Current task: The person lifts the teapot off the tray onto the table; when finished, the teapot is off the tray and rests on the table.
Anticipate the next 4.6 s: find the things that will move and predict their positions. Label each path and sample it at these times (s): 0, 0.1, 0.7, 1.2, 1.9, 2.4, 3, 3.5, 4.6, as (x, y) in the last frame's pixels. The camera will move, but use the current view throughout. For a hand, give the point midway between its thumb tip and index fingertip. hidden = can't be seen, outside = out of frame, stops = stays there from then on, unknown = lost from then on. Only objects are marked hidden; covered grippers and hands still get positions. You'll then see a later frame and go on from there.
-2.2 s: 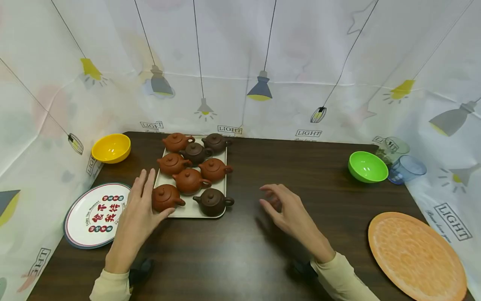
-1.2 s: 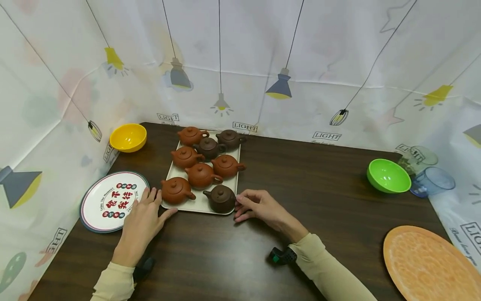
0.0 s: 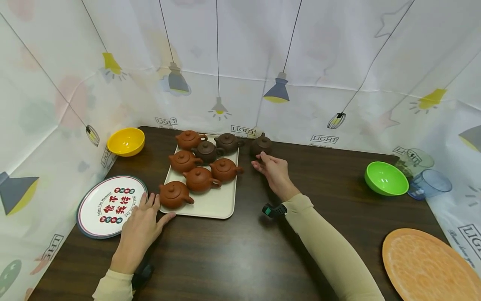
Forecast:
reddish clay teapot: (174, 195) (174, 195) (174, 195) (174, 194) (187, 202) (240, 202) (289, 156) (283, 149) (284, 149)
right hand: (267, 154) (265, 154) (236, 178) (193, 199) (211, 211) (261, 214) (297, 169) (290, 158) (233, 180)

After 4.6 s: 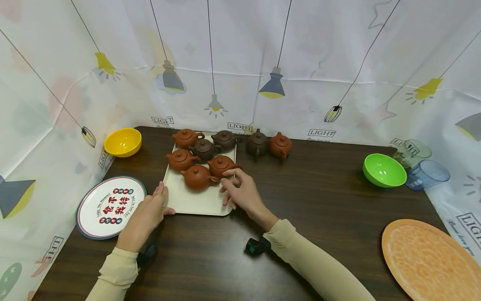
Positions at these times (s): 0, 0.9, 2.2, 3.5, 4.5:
reddish clay teapot: (197, 177) (199, 186) (312, 148) (305, 146) (305, 146)
reddish clay teapot: (222, 166) (222, 166) (222, 166) (222, 166) (233, 172)
right hand: (231, 177) (223, 195) (321, 161) (260, 163) (253, 183)

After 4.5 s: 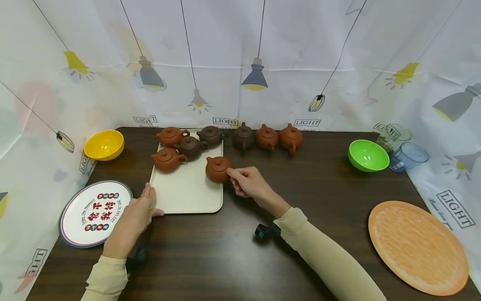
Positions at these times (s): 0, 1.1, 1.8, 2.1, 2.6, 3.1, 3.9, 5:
reddish clay teapot: (219, 169) (316, 162) (315, 140) stops
right hand: (240, 178) (326, 174) (320, 149) (323, 148) (316, 157) (262, 158) (197, 165) (189, 175)

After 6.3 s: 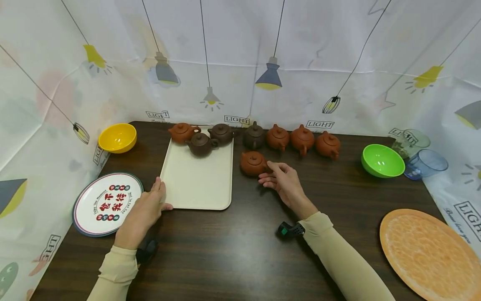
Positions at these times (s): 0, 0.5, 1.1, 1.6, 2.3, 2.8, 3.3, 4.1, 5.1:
dark brown clay teapot: (200, 144) (200, 144) (200, 144) (203, 147) (198, 163) (230, 187) (290, 182) (288, 166) hidden
right hand: (275, 163) (265, 155) (225, 143) (209, 159) (215, 177) (252, 200) (307, 195) (303, 175) (249, 140)

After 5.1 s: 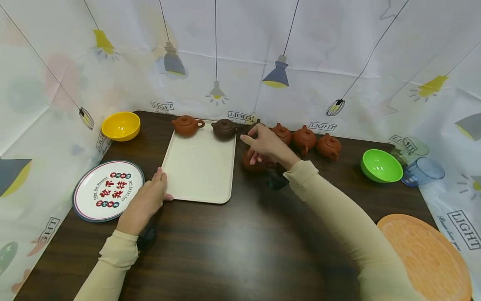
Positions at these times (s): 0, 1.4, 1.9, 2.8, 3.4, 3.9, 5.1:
dark brown clay teapot: (224, 129) (210, 133) (217, 165) (312, 192) (319, 163) stops
right hand: (253, 137) (218, 144) (233, 178) (327, 206) (325, 171) (327, 174) (217, 138)

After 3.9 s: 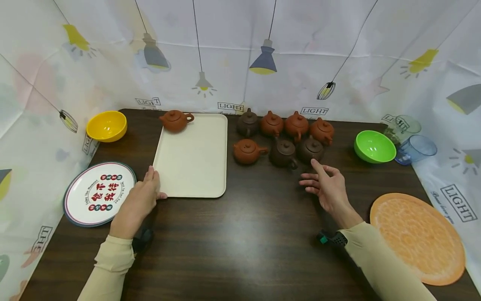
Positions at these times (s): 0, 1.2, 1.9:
right hand: (320, 161) (207, 132) (187, 133)

